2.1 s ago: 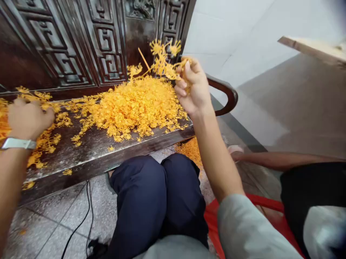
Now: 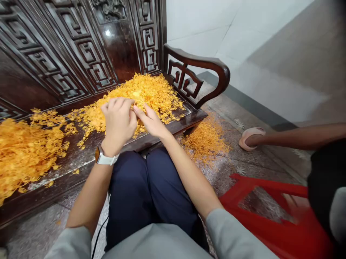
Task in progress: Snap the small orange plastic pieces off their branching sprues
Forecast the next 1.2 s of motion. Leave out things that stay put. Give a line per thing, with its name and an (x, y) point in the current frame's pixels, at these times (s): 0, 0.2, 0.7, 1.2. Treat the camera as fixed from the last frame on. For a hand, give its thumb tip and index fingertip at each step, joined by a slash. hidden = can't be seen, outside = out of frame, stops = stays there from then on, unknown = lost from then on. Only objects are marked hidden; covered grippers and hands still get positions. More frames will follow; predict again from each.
orange plastic branching sprue with small pieces: (136, 109) (138, 107) (142, 113) (147, 125)
left hand: (133, 111)/(136, 106) (139, 112)/(139, 103) (134, 117)/(141, 113) (144, 115)/(135, 127)

